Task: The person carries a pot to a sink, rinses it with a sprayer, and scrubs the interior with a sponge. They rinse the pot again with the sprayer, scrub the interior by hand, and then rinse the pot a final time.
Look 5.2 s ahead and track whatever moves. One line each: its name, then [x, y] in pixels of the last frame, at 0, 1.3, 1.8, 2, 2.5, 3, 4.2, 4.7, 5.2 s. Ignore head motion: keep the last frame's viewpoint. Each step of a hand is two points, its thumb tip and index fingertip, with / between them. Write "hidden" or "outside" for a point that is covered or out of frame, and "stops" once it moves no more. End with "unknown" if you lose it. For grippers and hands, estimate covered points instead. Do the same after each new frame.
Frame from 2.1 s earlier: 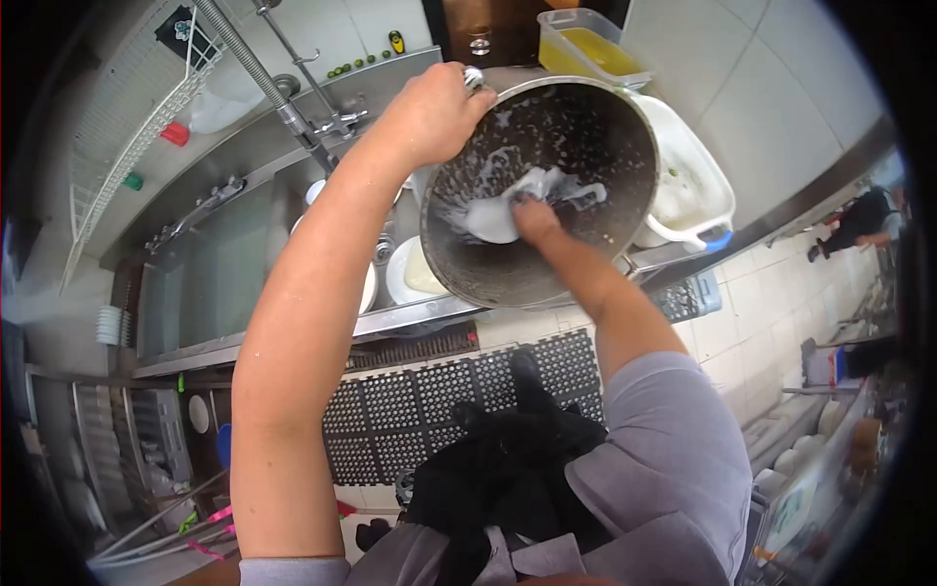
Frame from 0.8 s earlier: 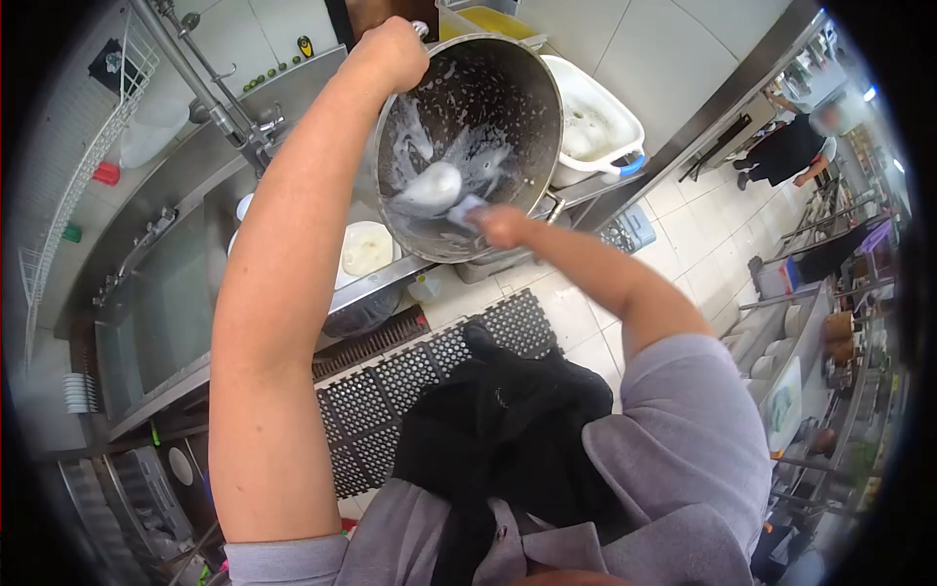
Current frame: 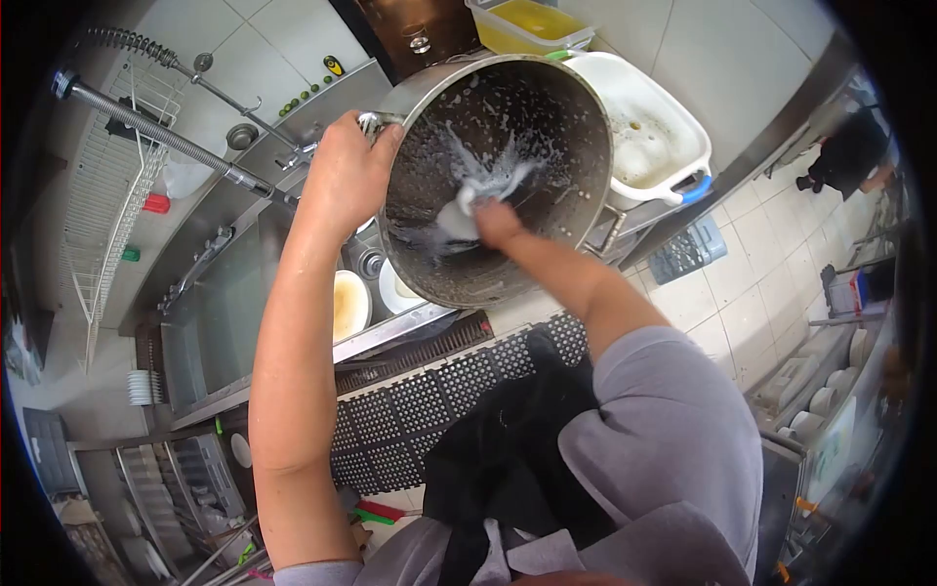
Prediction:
large metal stockpot: [493, 179] [465, 133] [472, 117] [461, 117] [462, 135] [438, 157] [346, 212] [353, 182] [336, 252]
blue-green scrub sponge: [476, 201] hidden hidden hidden hidden [511, 220] [624, 96] stops
left hand: [398, 122]/[372, 133] [414, 134]/[390, 142] [419, 124]/[401, 129] [416, 130]/[396, 136] [422, 106]/[397, 113] [414, 121]/[384, 122] [318, 205]/[302, 216] [234, 218]/[239, 219] [169, 305]/[183, 290]
right hand: [481, 221]/[476, 207] [408, 113]/[406, 102] [340, 165]/[331, 162] [403, 111]/[404, 99] [407, 237]/[400, 226] [528, 229]/[500, 209] [523, 177]/[530, 163] [490, 106]/[504, 88] [500, 61]/[495, 46]

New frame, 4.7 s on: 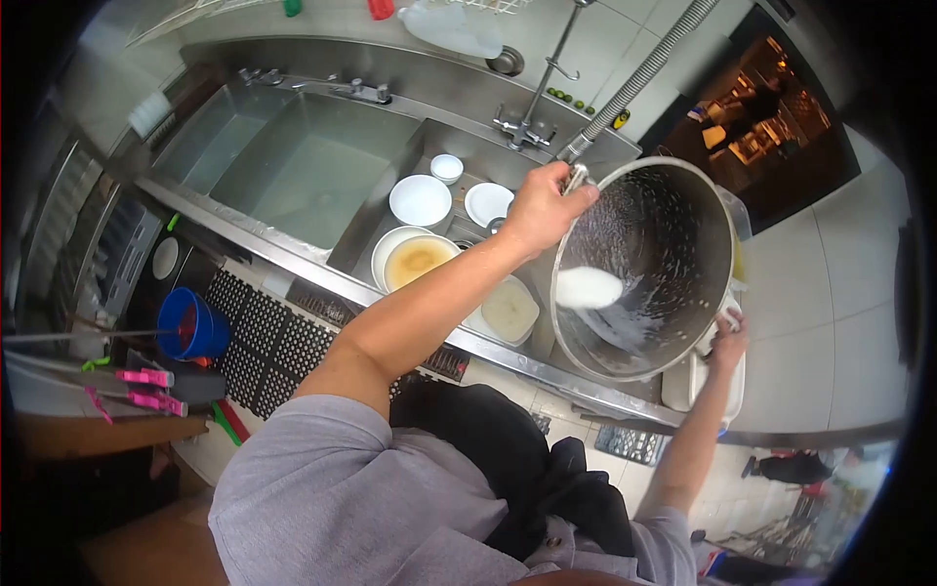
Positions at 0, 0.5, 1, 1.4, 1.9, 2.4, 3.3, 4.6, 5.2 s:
large metal stockpot: [644, 268] [661, 339] [582, 406] [385, 316] [355, 160] [440, 144] [395, 117] [348, 150] [366, 153]
pre-rinse sprayer with spring hose: [581, 210] [581, 210] [581, 210] [581, 210] [581, 210] [581, 210] [539, 231] [564, 181] [617, 170]
left hand: [594, 189]/[587, 189] [647, 257]/[648, 256] [383, 449]/[430, 380] [197, 124]/[216, 127] [295, 36]/[296, 46] [385, 37]/[384, 43] outside [371, 67]/[358, 68] [330, 86]/[318, 95]
right hand: [716, 312]/[727, 308] [764, 325]/[765, 310] [702, 316]/[696, 294] [531, 247]/[534, 227] [571, 259]/[566, 254] [561, 130]/[570, 131] [502, 268]/[498, 262] [658, 140]/[636, 162] [610, 116]/[595, 143]

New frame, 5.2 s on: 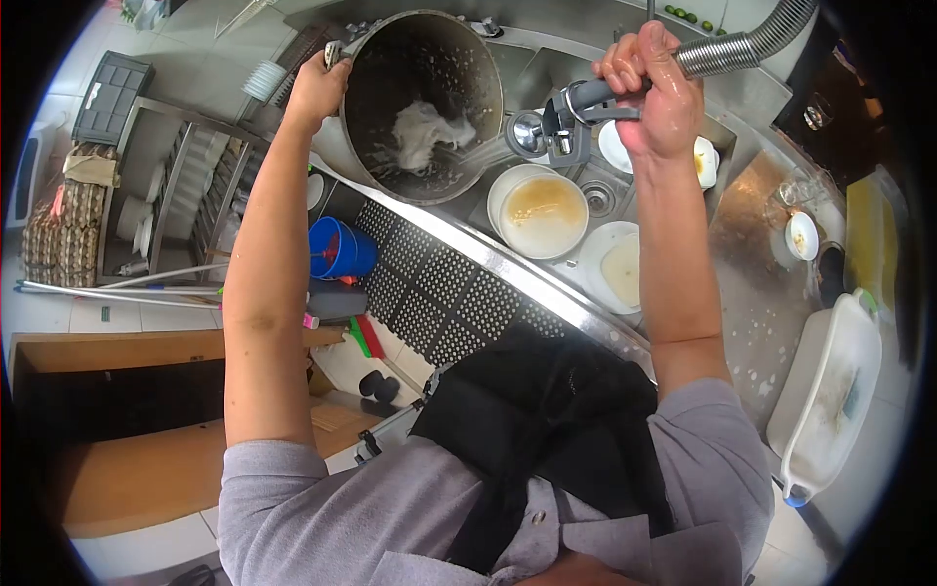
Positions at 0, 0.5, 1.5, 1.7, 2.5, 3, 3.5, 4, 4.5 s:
large metal stockpot: [414, 108] [414, 110] [416, 109] [425, 102] [428, 96] [428, 98] [406, 107] [406, 118] [407, 127]
pre-rinse sprayer with spring hose: [559, 123] [546, 98] [589, 52] [617, 80] [686, 35] [596, 9] [554, 31] [488, 97] [464, 155]
left hand: [351, 58]/[346, 67] [339, 74]/[332, 88] [402, 53]/[384, 49] [469, 45]/[445, 44] [376, 23]/[372, 41] [337, 70]/[338, 84] [293, 152]/[295, 162] [299, 173]/[301, 183] [310, 184]/[313, 195]
right hand: [658, 21]/[649, 67] [644, 4]/[618, 51] outside/[670, 18] [683, 7]/[676, 29] [749, 4]/[715, 20] outside/[689, 1] outside/[700, 6] outside/[669, 21] outside/[629, 47]

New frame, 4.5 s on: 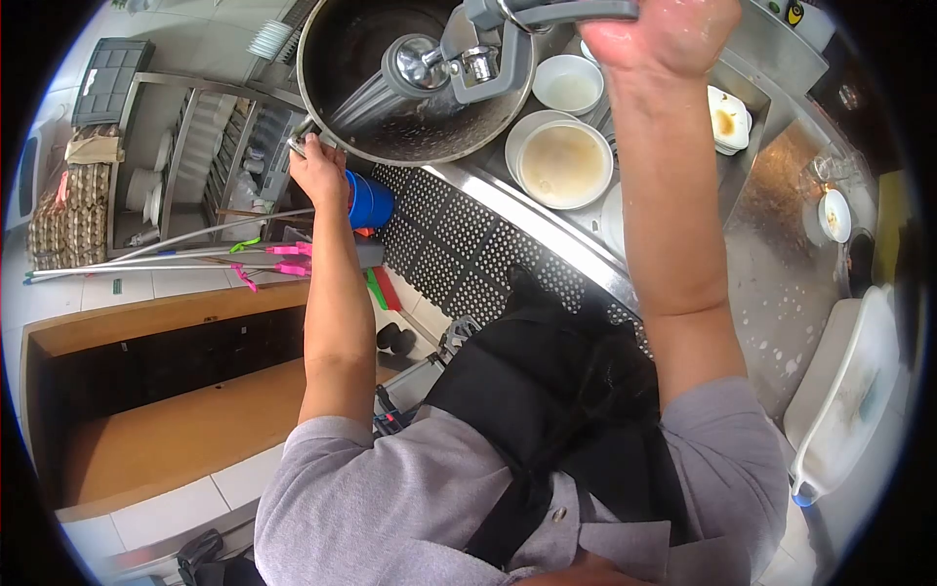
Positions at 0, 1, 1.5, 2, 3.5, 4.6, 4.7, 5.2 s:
large metal stockpot: [416, 66] [415, 72] [414, 66] [413, 55] [423, 44] [468, 26] [465, 25] [458, 25]
pre-rinse sprayer with spring hose: [466, 56] [525, 87] [548, 36] outside outside [649, 1] [617, 16] outside
left hand: [311, 129]/[315, 141] [317, 131]/[321, 139] [321, 121]/[325, 129] [325, 115]/[328, 123] [439, 11]/[408, 13] outside outside unknown

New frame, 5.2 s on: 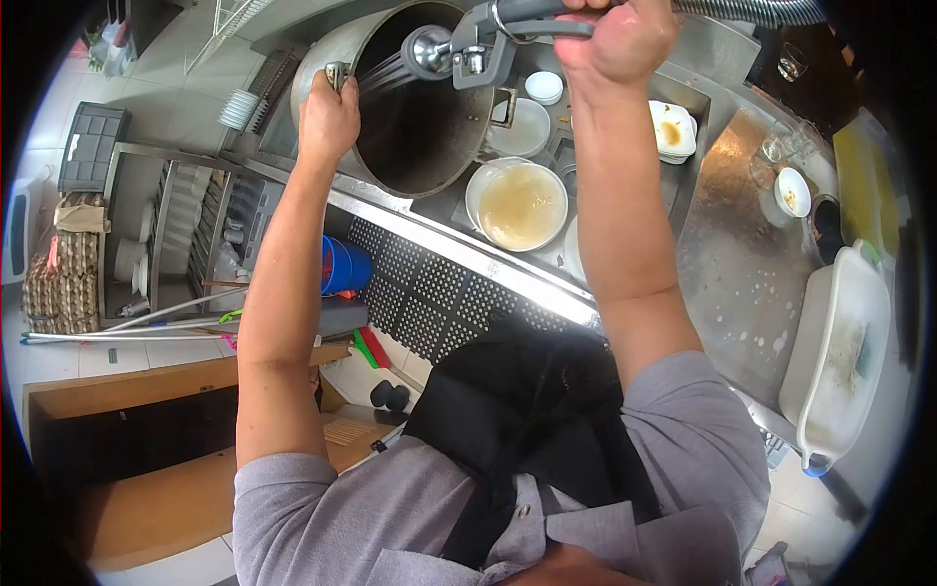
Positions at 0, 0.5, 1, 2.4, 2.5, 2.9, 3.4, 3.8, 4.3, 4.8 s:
large metal stockpot: [401, 98] [395, 98] [390, 105] [376, 122] [376, 120] [370, 121] [357, 119] [376, 106] stops
pre-rinse sprayer with spring hose: [468, 47] [480, 56] [505, 20] [457, 96] [431, 107] [408, 58] [430, 69] [460, 101] [505, 100] [485, 98]
right hand: outside outside outside outside outside/[529, 4] outside outside outside/[618, 16] outside/[654, 39] outside/[625, 36]

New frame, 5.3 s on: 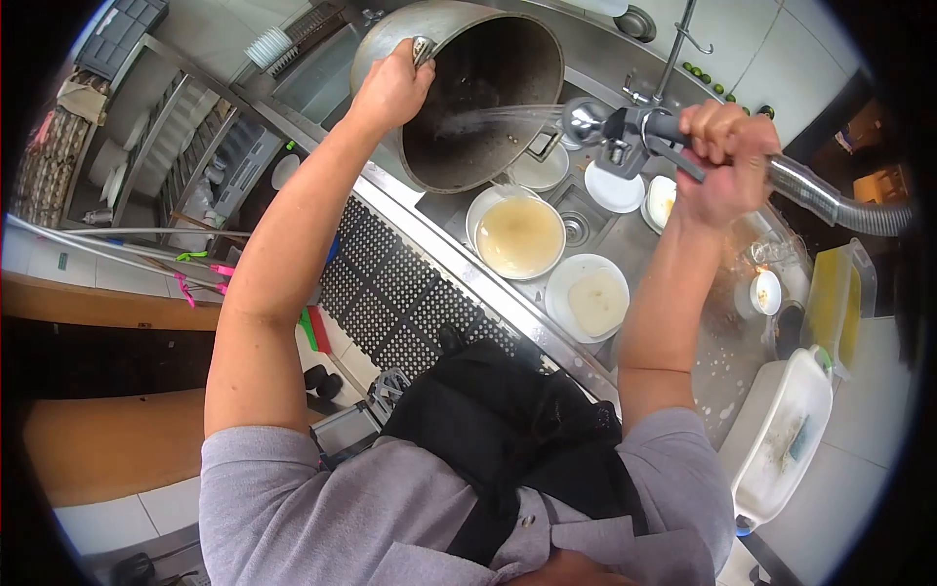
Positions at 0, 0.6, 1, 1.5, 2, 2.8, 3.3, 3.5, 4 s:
large metal stockpot: [461, 95] [452, 111] [443, 113] [440, 108] [440, 97] [415, 92] [386, 90] [394, 91] [463, 83]
pre-rinse sprayer with spring hose: [624, 132] [630, 115] [585, 145] [590, 146] [585, 153] [642, 213] [591, 148] stops
left hand: [431, 59]/[411, 60] [479, 12]/[453, 14] [506, 16]/[476, 17] [506, 14]/[479, 9] outside outside outside [408, 27]/[405, 13] [383, 162]/[384, 164]
right hand: [785, 145]/[739, 147] [789, 166]/[740, 158] [773, 150]/[726, 153] [717, 128]/[685, 145] [669, 71]/[655, 92] [685, 116]/[724, 96] [447, 19]/outside [463, 6]/outside [563, 25]/[576, 23]

